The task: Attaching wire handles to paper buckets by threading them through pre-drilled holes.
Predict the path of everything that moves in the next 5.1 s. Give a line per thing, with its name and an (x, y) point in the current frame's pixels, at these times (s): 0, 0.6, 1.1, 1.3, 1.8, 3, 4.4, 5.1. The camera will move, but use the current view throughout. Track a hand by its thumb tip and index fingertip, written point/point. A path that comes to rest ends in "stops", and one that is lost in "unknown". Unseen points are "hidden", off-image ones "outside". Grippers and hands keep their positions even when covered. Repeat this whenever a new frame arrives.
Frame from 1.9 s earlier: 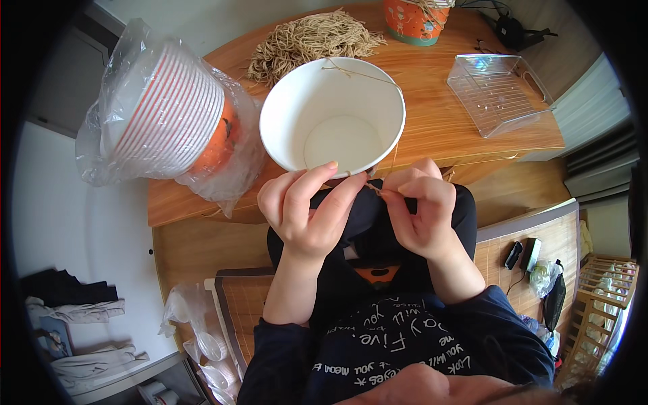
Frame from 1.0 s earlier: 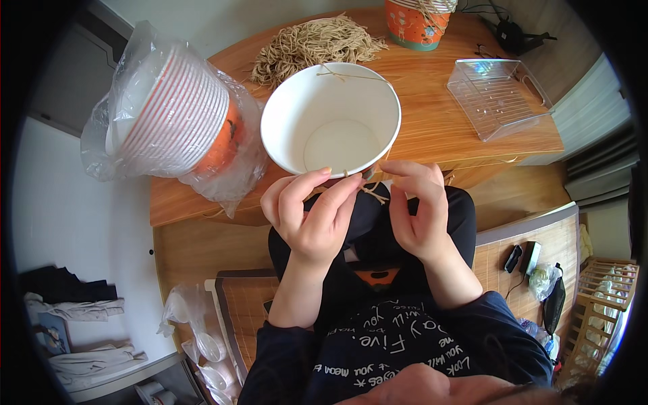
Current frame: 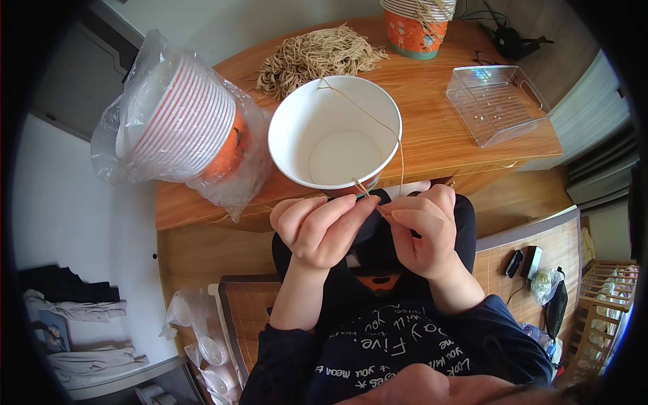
orange and white paper bucket: (335, 135) (332, 131) (356, 114) (385, 24) hidden outside outside outside
tan twine handle: (399, 142) (383, 156) (405, 104) (464, 41) hidden outside hidden hidden
left hand: (369, 201)/(369, 199) (352, 186)/(352, 187) (365, 247)/(365, 237) (341, 271)/(339, 256) (333, 258)/(332, 253) stops
right hand: (391, 213)/(393, 209) (392, 214)/(388, 196) (423, 143)/(419, 133) (497, 64)/(489, 49) unknown

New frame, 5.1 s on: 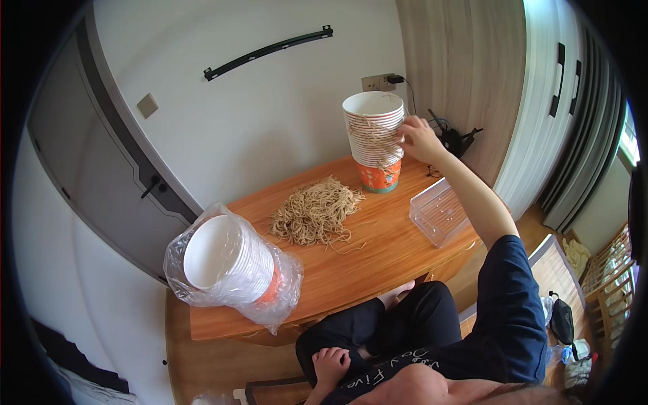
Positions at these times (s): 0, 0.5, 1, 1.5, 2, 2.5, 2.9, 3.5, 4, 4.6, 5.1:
orange and white paper bucket: (213, 252) (213, 252) (213, 252) (213, 252) (213, 252) (214, 250) (213, 250) (207, 242) (139, 200) (344, 286) (353, 284)
tan twine handle: hidden hidden hidden hidden hidden hidden hidden hidden (335, 191) (443, 245) (434, 344)
left hand: (345, 354)/(345, 352) (346, 352)/(345, 352) (346, 354)/(346, 352) (345, 354)/(345, 348) (204, 313)/(201, 306) (215, 287)/(216, 285) (212, 284)/(212, 282) (196, 267)/(189, 262) (155, 285)/(152, 282) (328, 335)/(331, 333) (341, 318)/(341, 313)
right hand: (399, 145)/(398, 136) (415, 103)/(412, 104) (361, 121)/(371, 117) (326, 177)/(331, 161) (324, 206)/(324, 202) (329, 195)/(332, 194) (329, 195)/(331, 193) (328, 192)/(331, 191) (329, 191)/(332, 188) (436, 250)/(444, 248) (427, 336)/(425, 319)

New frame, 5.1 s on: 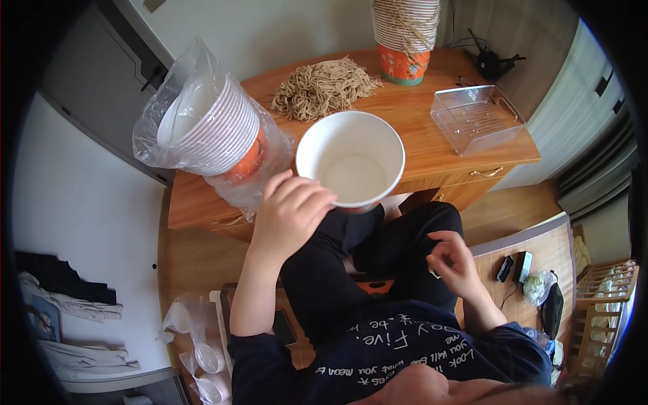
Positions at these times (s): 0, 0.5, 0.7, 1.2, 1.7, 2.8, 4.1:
tan twine handle: (433, 271) (381, 271) (383, 267) (375, 254) (369, 247) (358, 237) (354, 201)
left hand: (328, 204)/(329, 196) (397, 279)/(393, 241) (377, 261)/(375, 263) (363, 248)/(374, 262) (357, 246)/(362, 268) (357, 243)/(364, 249) (334, 204)/(342, 215)
right hand: (427, 259)/(429, 236) (389, 273)/(382, 262) (395, 265)/(389, 253) (383, 257)/(372, 241) (381, 257)/(370, 235) (369, 245)/(352, 232) (373, 203)/(361, 188)

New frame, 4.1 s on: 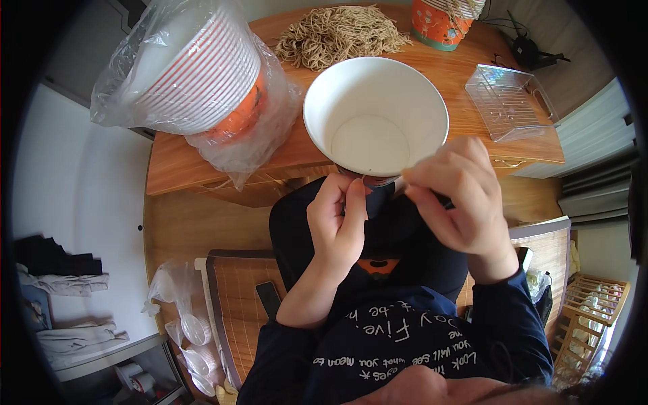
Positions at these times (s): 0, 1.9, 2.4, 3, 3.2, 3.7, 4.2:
tan twine handle: (386, 181) (367, 207) (387, 169) (398, 201) (387, 203) (375, 199) (378, 189)
left hand: (356, 180)/(363, 194) (362, 194)/(373, 201) (366, 191)/(367, 191) (376, 176)/(374, 166) (374, 176)/(371, 164) (371, 177)/(368, 168) (370, 176)/(371, 170)
right hand: (413, 189)/(408, 171) (373, 220)/(368, 208) (423, 183)/(425, 194) (408, 239)/(412, 237) (391, 245)/(395, 242) (380, 219)/(391, 207) (392, 192)/(408, 179)

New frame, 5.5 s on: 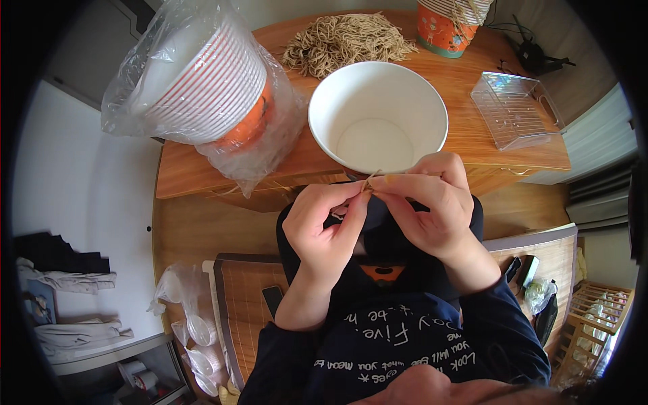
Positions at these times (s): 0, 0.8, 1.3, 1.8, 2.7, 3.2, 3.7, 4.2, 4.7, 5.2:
tan twine handle: (369, 185) (367, 188) (368, 184) (370, 186) (380, 180) (376, 181) (377, 179) (378, 186) (382, 183) (385, 188)
left hand: (361, 191)/(356, 186) (366, 193)/(363, 188) (365, 186)/(360, 182) (366, 193)/(363, 185) (368, 199)/(366, 184) (365, 188)/(366, 178) (369, 192)/(362, 185) (369, 194)/(363, 189) (372, 195)/(369, 189) (377, 194)/(371, 189)
right hand: (379, 196)/(380, 177) (380, 197)/(373, 178) (379, 196)/(382, 180) (376, 195)/(381, 174) (385, 192)/(403, 203) (385, 188)/(387, 177) (383, 189)/(381, 178) (383, 196)/(377, 182) (386, 187)/(411, 183) (390, 192)/(432, 192)

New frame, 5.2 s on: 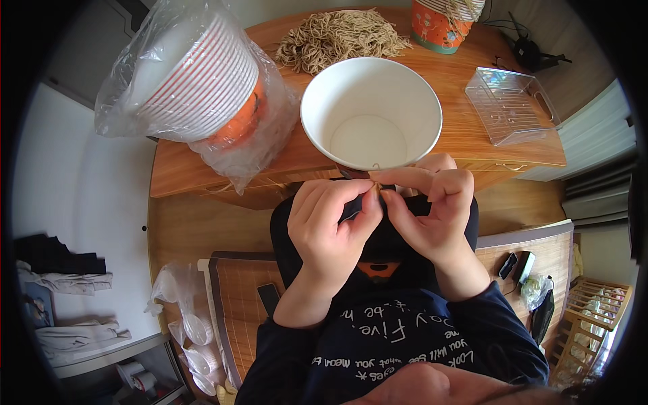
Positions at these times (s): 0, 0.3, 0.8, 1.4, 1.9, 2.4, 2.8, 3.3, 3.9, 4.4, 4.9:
orange and white paper bucket: (372, 117) (372, 117) (372, 117) (372, 117) (370, 117) (370, 116) (369, 114) (368, 116) (367, 120) (363, 122) (402, 211)
tan twine handle: (378, 183) (381, 183) (384, 185) (390, 183) (400, 182) (393, 190) (397, 189) (384, 186) (405, 208) (384, 199) (402, 292)
left hand: (370, 189)/(364, 184) (373, 191)/(368, 187) (376, 188)/(371, 184) (381, 186)/(380, 176) (380, 183)/(391, 169) (377, 179)/(389, 170) (377, 175)/(393, 170) (385, 194)/(396, 191) (383, 185)/(386, 187) (415, 187)/(305, 142) (377, 224)/(355, 170)
right hand: (383, 187)/(425, 187) (388, 182)/(428, 185) (400, 182)/(436, 185) (397, 181)/(430, 188) (407, 181)/(437, 185) (394, 196)/(418, 198) (400, 199)/(426, 195) (389, 211)/(411, 186) (423, 227)/(447, 211) (377, 239)/(387, 224) (488, 202)/(507, 175)

